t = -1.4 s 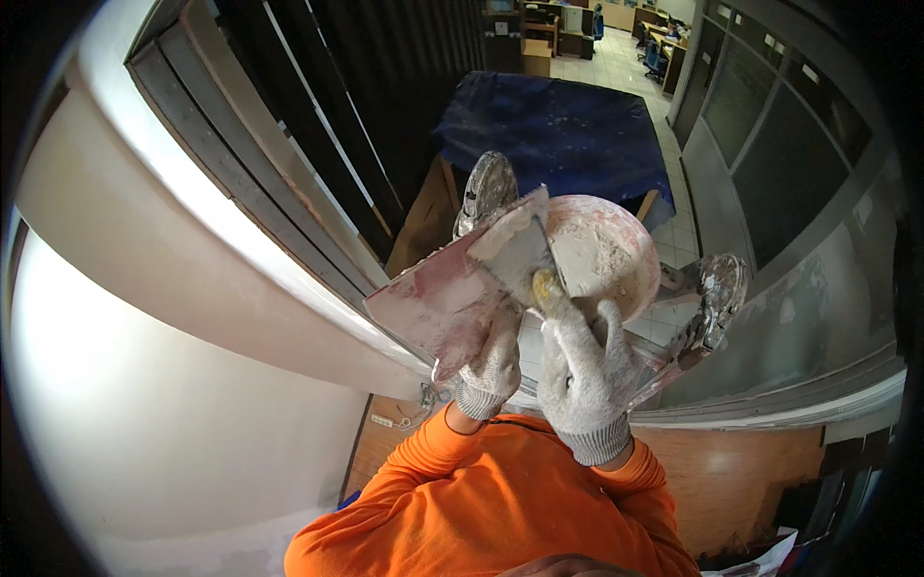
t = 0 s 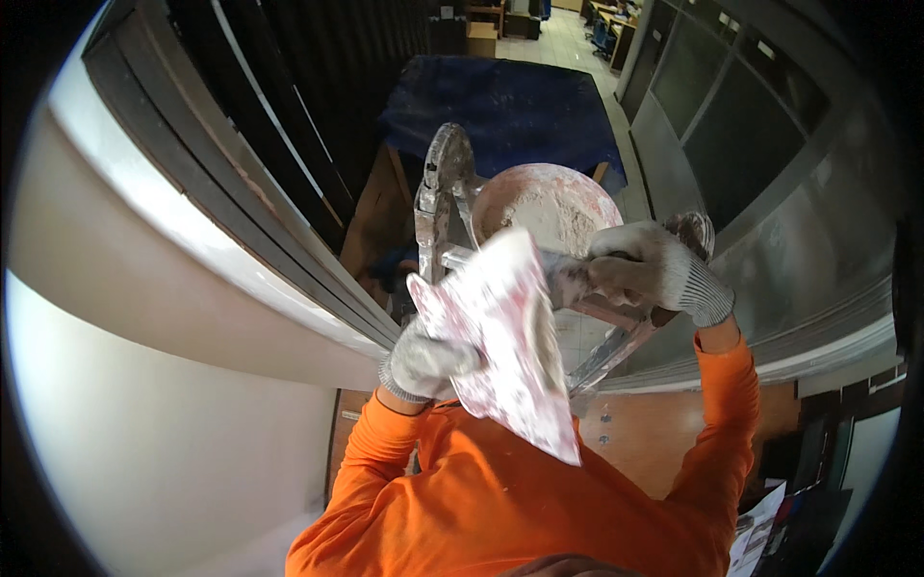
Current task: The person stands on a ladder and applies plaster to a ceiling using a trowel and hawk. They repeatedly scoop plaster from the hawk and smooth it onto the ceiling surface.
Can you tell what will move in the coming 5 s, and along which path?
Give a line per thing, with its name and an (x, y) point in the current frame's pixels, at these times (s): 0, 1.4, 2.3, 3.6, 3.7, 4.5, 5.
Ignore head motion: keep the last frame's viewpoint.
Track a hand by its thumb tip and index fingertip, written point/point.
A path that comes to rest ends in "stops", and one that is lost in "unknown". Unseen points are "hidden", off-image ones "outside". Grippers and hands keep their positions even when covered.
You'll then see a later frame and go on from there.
metal putty knife: (573, 278) (652, 403) (652, 403) (589, 265) (589, 265) (582, 255) (584, 253)
right hand: (598, 275)/(603, 279) (648, 147)/(682, 119) unknown

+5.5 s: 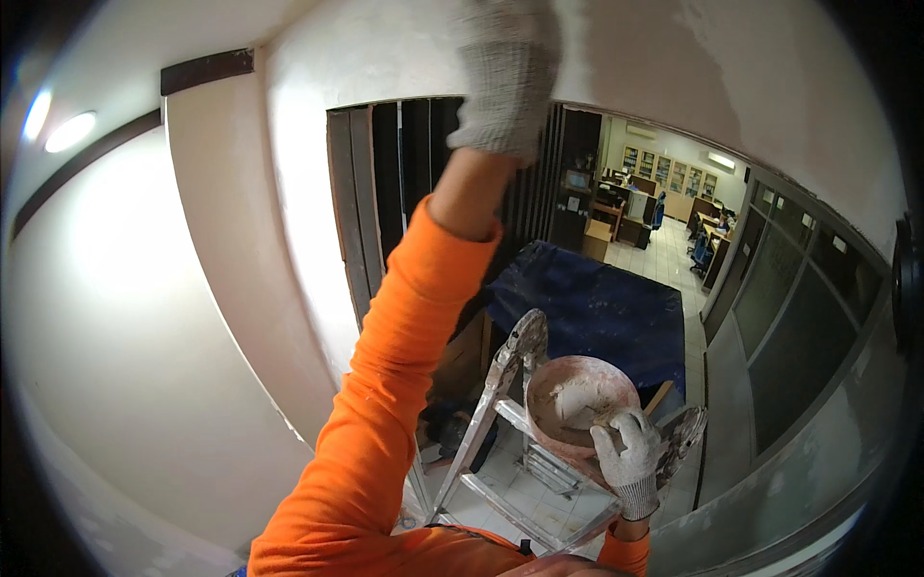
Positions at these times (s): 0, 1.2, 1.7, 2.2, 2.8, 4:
wide pink plastic plaster spreader: hidden (312, 4) hidden hidden (370, 11) (390, 317)
metal putty knife: (589, 411) (591, 414) (593, 412) (589, 409) (591, 408) (589, 384)
left hand: outside outside outside outside outside (407, 358)/(404, 340)
right hand: (598, 431)/(608, 428) (596, 430)/(605, 429) (594, 435)/(604, 428) (600, 432)/(611, 427) (598, 433)/(612, 432) (624, 413)/(628, 398)

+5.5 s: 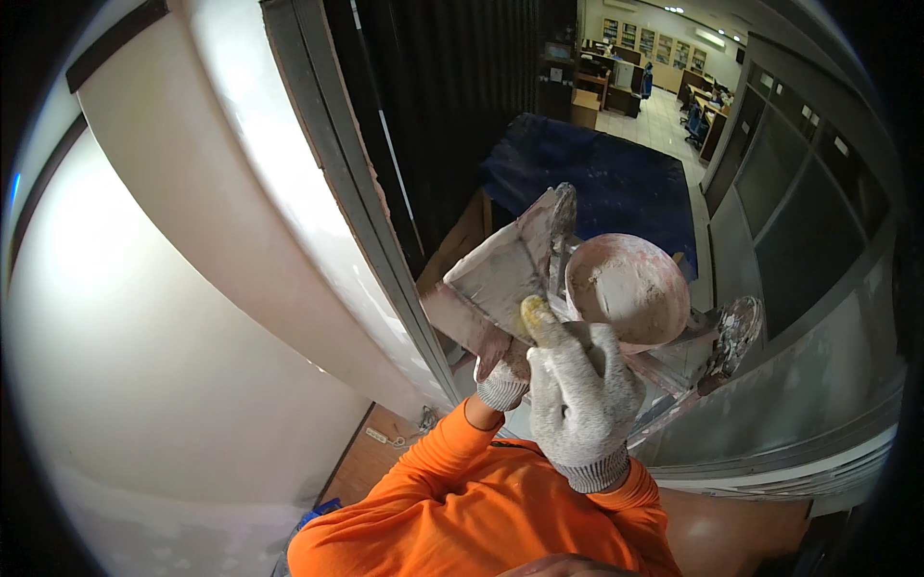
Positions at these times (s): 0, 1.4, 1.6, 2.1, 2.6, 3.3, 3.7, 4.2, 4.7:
wide pink plastic plaster spreader: (474, 303) (556, 350) (571, 370) (577, 358) (567, 302) hidden hidden hidden hidden
metal putty knife: (517, 293) (645, 341) (647, 355) (651, 345) (676, 281) (653, 299) stops
left hand: (533, 343)/(551, 311) (521, 386)/(544, 348) (537, 385)/(569, 330) (543, 386)/(572, 325) (524, 326)/(542, 304) unknown
right hand: (542, 355)/(541, 318) (683, 333)/(667, 333) (674, 340)/(665, 350) (673, 331)/(676, 342) (682, 285)/(684, 278) (665, 306)/(668, 286) (665, 310)/(666, 289) (665, 310)/(665, 290) (668, 313)/(671, 297)

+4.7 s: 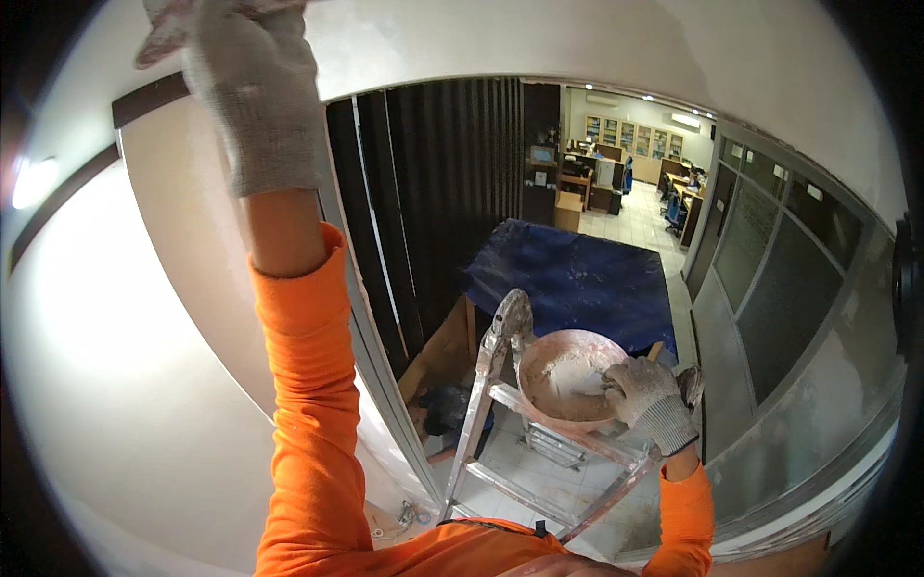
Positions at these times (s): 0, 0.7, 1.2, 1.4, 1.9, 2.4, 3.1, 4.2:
wide pink plastic plaster spreader: (167, 32) hidden hidden hidden outside (337, 59) (432, 198) (462, 307)
metal putty knife: (595, 382) (595, 380) (594, 383) (594, 382) (595, 382) (597, 386) (603, 365) (529, 325)
left hand: outside outside outside outside outside outside (472, 290)/(464, 250) (522, 381)/(522, 346)
right hand: (615, 392)/(618, 378) (610, 393)/(615, 377) (610, 391)/(614, 376) (610, 390)/(615, 376) (607, 393)/(612, 377) (608, 392)/(614, 378) (623, 384)/(623, 366) (551, 382)/(551, 350)

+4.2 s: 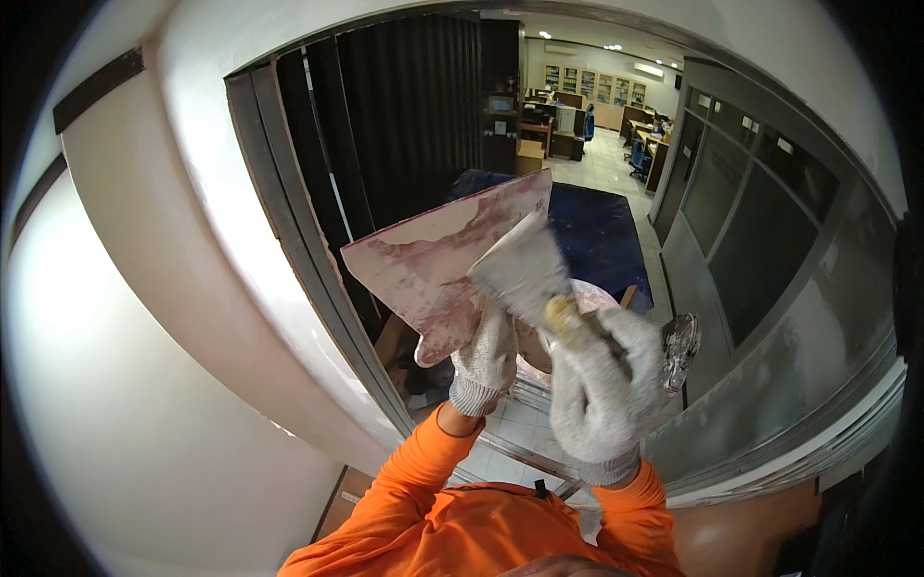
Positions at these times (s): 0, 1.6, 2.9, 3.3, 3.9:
wide pink plastic plaster spreader: (440, 264) (453, 315) (442, 331) (392, 313) outside
metal putty knife: (531, 280) outside hidden hidden (668, 315)
left hand: (512, 338)/(509, 301) (489, 372)/(489, 335) (470, 392)/(463, 346) (450, 361)/(441, 327) outside

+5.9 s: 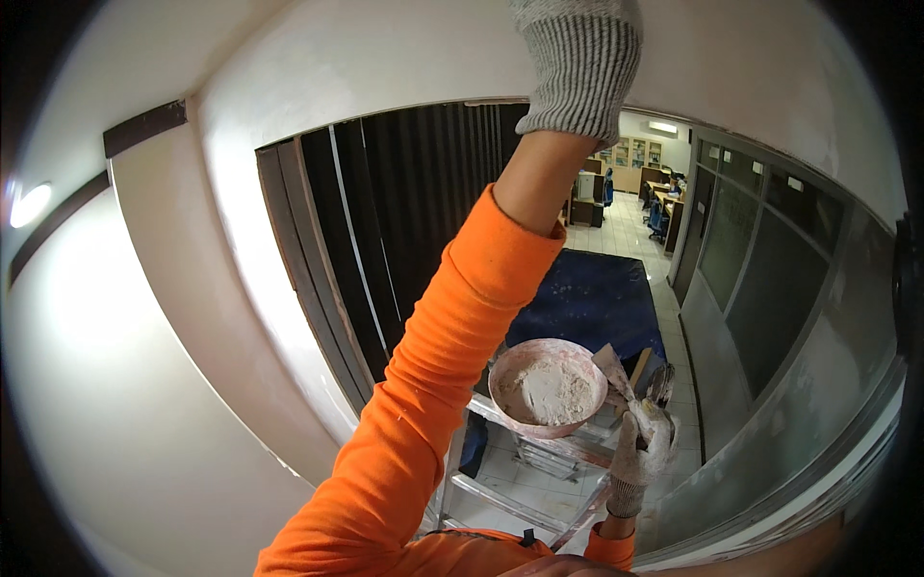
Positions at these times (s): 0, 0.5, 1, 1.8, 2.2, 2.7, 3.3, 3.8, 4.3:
wide pink plastic plaster spreader: (327, 15) (308, 18) hidden hidden (563, 19) (443, 214) (479, 310) (477, 347) (464, 353)
metal putty knife: (618, 379) (626, 380) (618, 382) (619, 385) (638, 382) (619, 262) (589, 160) hidden hidden
left hand: outside outside outside outside (652, 58)/(648, 16) (517, 285)/(495, 242) (533, 361)/(537, 316) (500, 392)/(502, 366) (490, 395)/(490, 372)
right hand: (635, 418)/(651, 412) (633, 420)/(647, 411) (629, 418)/(643, 414) (627, 417)/(645, 414) (644, 421)/(662, 413) (651, 359)/(663, 329) (624, 272)/(624, 222) outside outside

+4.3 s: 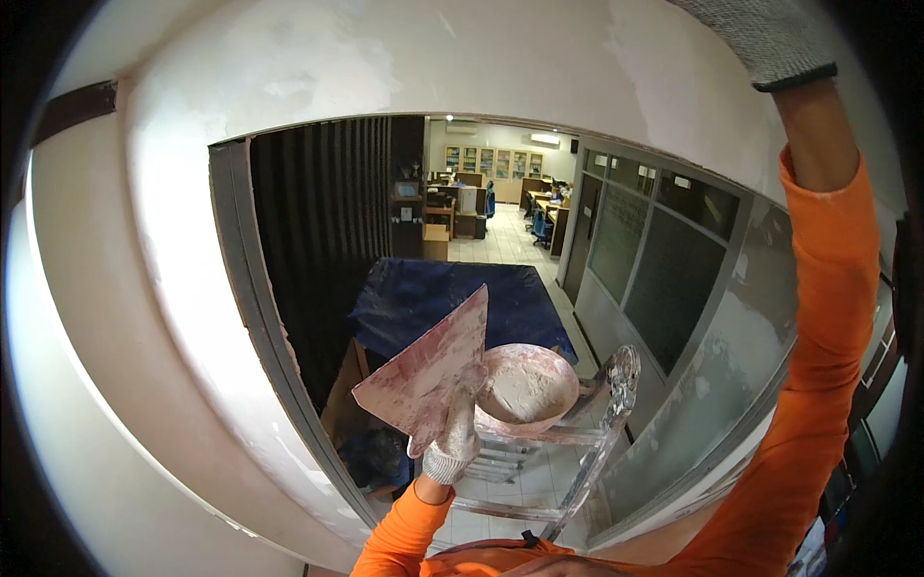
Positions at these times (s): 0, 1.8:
wide pink plastic plaster spreader: (430, 375) (364, 9)
left hand: (467, 410)/(464, 388) (457, 32)/(437, 10)
right hand: outside (726, 352)/(738, 344)

